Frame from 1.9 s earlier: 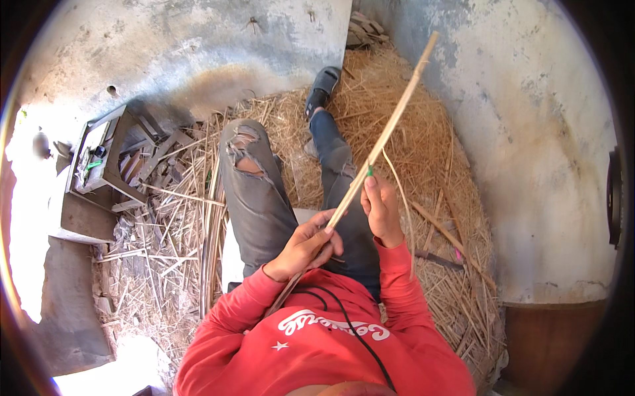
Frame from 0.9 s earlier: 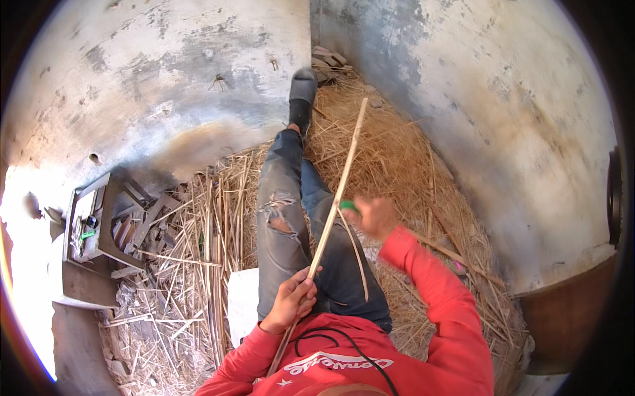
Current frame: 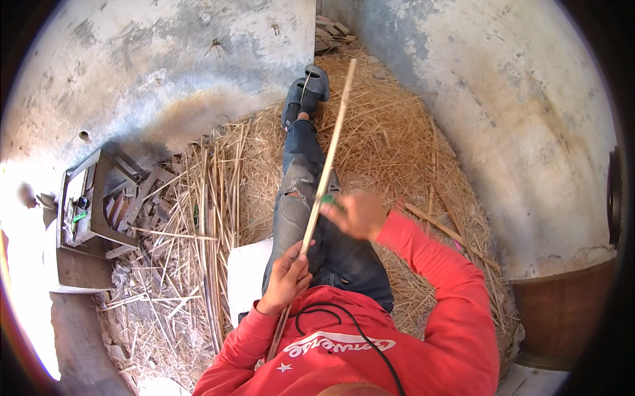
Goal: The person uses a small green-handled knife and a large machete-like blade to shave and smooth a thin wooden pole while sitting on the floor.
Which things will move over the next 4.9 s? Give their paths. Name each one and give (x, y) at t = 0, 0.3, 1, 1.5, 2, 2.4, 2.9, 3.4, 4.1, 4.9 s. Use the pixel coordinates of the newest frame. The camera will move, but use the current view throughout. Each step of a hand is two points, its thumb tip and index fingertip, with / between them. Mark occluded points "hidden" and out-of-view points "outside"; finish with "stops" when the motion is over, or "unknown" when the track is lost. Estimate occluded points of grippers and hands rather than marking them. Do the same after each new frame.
thin wooden pole: (317, 205) (338, 217) (318, 214) (316, 188) (323, 208) (310, 203) (284, 201) (288, 201) (295, 181) (281, 191)
small green-handled knife: (327, 200) (393, 120) (350, 152) (386, 145) (353, 190) (348, 187) (320, 165) (319, 169) (290, 200) (300, 207)
left hand: (304, 257)/(314, 244) (306, 271)/(318, 260) (307, 263)/(315, 249) (304, 232)/(313, 219) (277, 248)/(279, 240) (267, 248)/(266, 246) (253, 241)/(252, 240) (262, 234)/(261, 235) (275, 212)/(266, 205) (270, 220)/(265, 213)
right hand: (326, 205)/(340, 203) (376, 136)/(381, 153) (359, 148)/(368, 159) (378, 149)/(374, 160) (349, 189)/(348, 199) (350, 187)/(348, 194) (322, 162)/(326, 175) (314, 172)/(317, 187) (294, 189)/(295, 197) (294, 205)/(304, 216)

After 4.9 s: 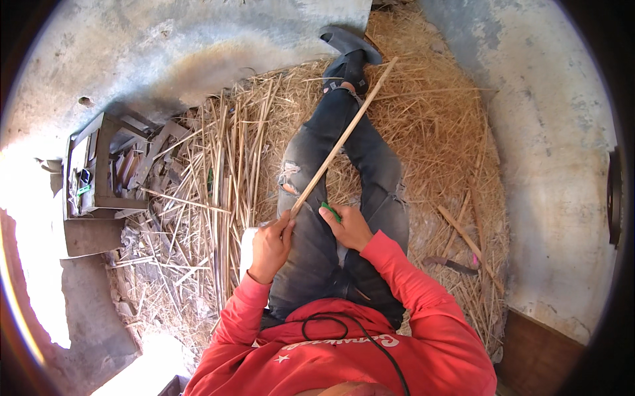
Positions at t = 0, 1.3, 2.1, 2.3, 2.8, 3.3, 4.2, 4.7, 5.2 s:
thin wooden pole: (310, 188) (301, 218) (309, 201) (310, 199) (310, 201) (318, 190) (316, 187) (321, 180) (311, 180)
small green-handled knife: (329, 210) (319, 208) (312, 219) (313, 208) (337, 178) (315, 213) (376, 127) (404, 114) (321, 178)
left hand: (292, 223)/(287, 212) (260, 286)/(258, 276) (289, 234)/(282, 236) (290, 233)/(283, 236) (283, 246)/(277, 251) (283, 239)/(276, 243) (278, 236)/(271, 239) (276, 234)/(269, 236) (281, 221)/(275, 229)
right hand: (323, 210)/(332, 218) (312, 211)/(322, 218) (308, 222)/(325, 229) (311, 209)/(328, 216) (326, 192)/(343, 202) (316, 207)/(337, 210) (358, 135)/(368, 152) (394, 114)/(397, 134) (324, 176)/(340, 188)

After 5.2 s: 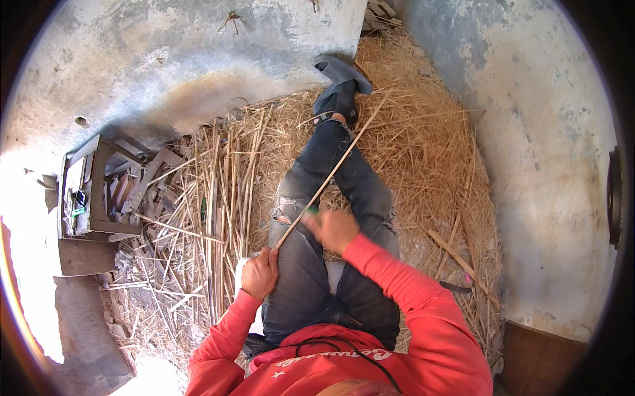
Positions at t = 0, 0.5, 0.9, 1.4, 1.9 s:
thin wooden pole: (303, 213) (304, 216) (304, 230) (305, 220) (294, 216)
small green-handled knife: (313, 211) (303, 236) (347, 183) (305, 236) (314, 201)
left hand: (274, 253)/(268, 260) (291, 244)/(284, 253) (283, 264)/(274, 271) (282, 263)/(274, 269) (278, 256)/(273, 261)
right hand: (316, 210)/(331, 220) (298, 243)/(317, 243) (339, 190)/(347, 199) (304, 235)/(321, 239) (317, 195)/(332, 199)

